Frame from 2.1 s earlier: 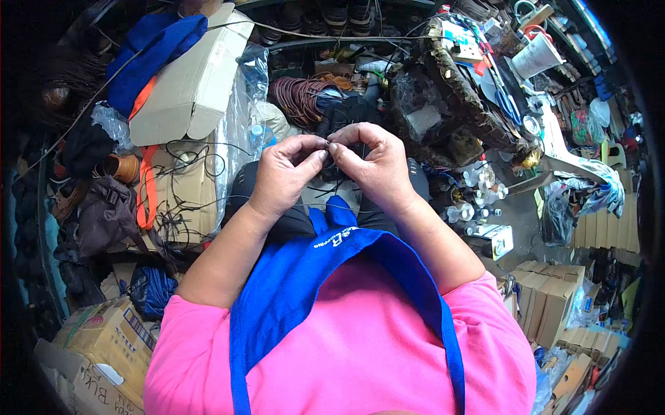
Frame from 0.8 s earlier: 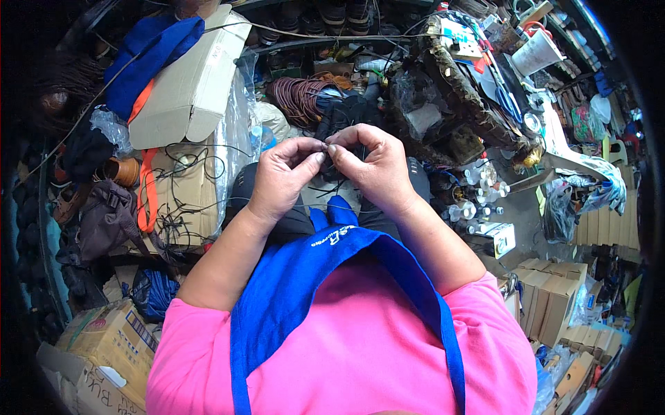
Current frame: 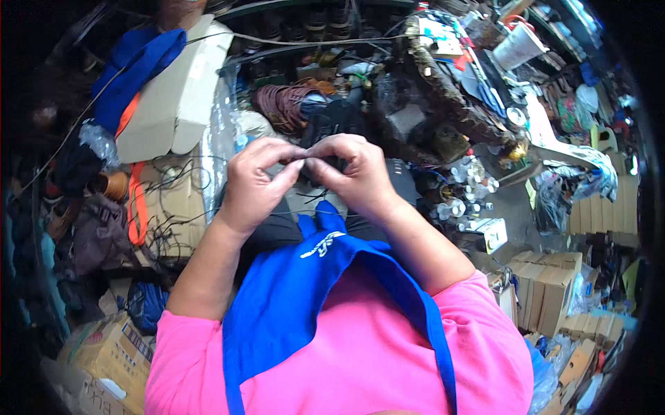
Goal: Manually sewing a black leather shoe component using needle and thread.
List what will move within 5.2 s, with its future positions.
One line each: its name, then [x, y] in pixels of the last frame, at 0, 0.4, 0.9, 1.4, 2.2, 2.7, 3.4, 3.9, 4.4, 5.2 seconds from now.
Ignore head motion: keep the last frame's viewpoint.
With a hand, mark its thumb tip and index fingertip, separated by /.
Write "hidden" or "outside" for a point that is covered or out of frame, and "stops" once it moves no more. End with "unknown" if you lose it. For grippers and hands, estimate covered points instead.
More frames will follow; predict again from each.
blue-handled scissors: [481, 80] [481, 80] [481, 80] [479, 84] [384, 166] [355, 177] [351, 177] [356, 178] [361, 181] [355, 182]
black thread: [306, 156] [310, 151] [310, 175] [320, 172] [332, 158] [331, 165] [331, 167] [331, 167] [330, 170] [330, 173]
sewing needle: hidden hidden [300, 211] [303, 212] [323, 180] [321, 188] [321, 191] [320, 191] stops
left hand: [293, 164]/[299, 153] [313, 158]/[317, 147] [305, 176]/[306, 171] [312, 175]/[314, 170] [325, 160]/[329, 155] [326, 171]/[330, 166] [326, 173]/[329, 167] [328, 174]/[330, 169] stops
right hand: [312, 165]/[317, 159] [315, 154]/[321, 147] [448, 79]/[455, 71] [481, 100]/[493, 106] [392, 219]/[375, 178] [374, 226]/[351, 192] [370, 229]/[350, 197] [365, 219]/[356, 195] [375, 216]/[358, 196] [372, 220]/[355, 200]

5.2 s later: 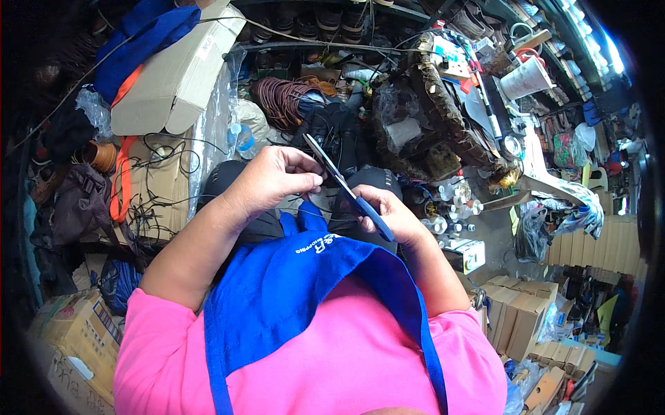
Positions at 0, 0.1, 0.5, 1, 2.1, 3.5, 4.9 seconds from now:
blue-handled scissors: [347, 188] [347, 188] [349, 186] [350, 188] [473, 141] [491, 118] [491, 118]
black thread: [323, 175] [323, 176] [323, 174] [324, 173] hidden [308, 145] [319, 143]
sewing needle: [309, 197] [309, 197] [307, 196] [308, 197] hidden hidden [328, 184]
left hand: [319, 180]/[320, 174] [319, 180]/[320, 175] [319, 180]/[321, 175] [320, 178]/[322, 172] [315, 182]/[319, 178] [315, 155]/[317, 146] [306, 137]/[315, 124]
right hand: [358, 228]/[343, 205] [357, 228]/[345, 205] [359, 228]/[348, 209] [363, 227]/[346, 207] [463, 169]/[463, 156] [313, 151]/[310, 140] [322, 158]/[317, 159]

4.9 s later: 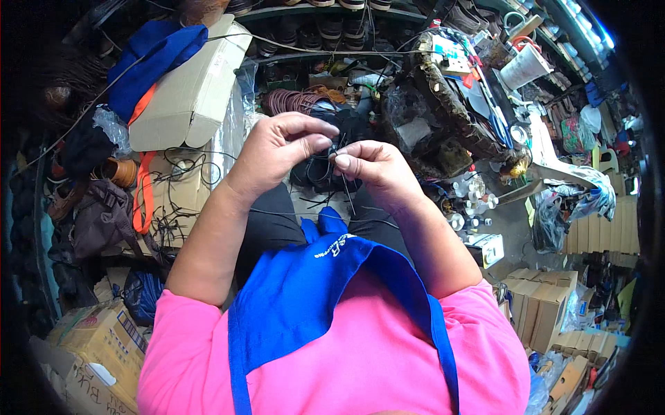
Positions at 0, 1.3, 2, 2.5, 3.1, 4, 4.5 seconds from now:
left hand: [321, 142]/[329, 129] [316, 126]/[323, 131] [322, 149]/[320, 142] [318, 146]/[317, 141] [325, 148]/[320, 145] [344, 162]/[347, 154] [331, 162]/[335, 151]
right hand: [338, 160]/[333, 162] [338, 146]/[329, 146] [334, 158]/[336, 150] [332, 167]/[335, 138] [335, 154]/[336, 146] [341, 152]/[342, 145] [339, 155]/[342, 150]

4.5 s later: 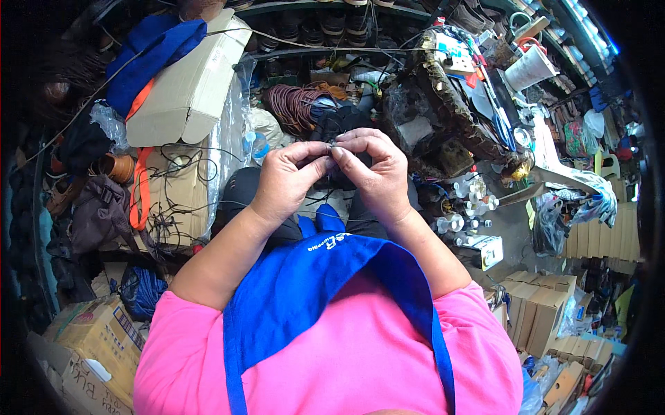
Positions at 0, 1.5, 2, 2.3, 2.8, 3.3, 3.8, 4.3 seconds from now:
left hand: [329, 161]/[334, 150] [327, 163]/[331, 151] [327, 164]/[330, 151] [330, 167]/[332, 152] [321, 160]/[326, 149] [320, 160]/[320, 152] [311, 143]/[309, 139] [326, 150]/[329, 140]

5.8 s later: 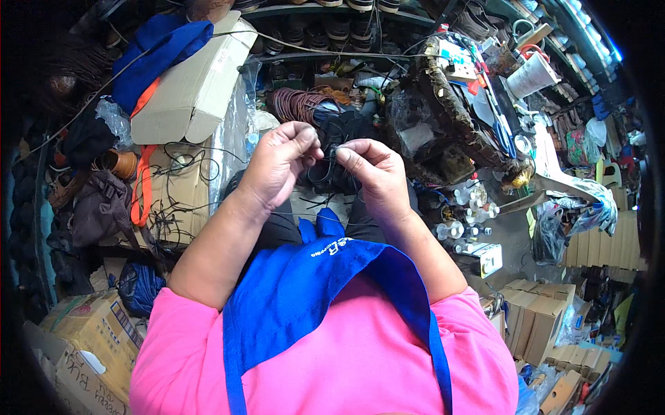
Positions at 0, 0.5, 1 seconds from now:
left hand: [312, 135]/[320, 137] [346, 176]/[351, 165] [342, 167]/[344, 160]

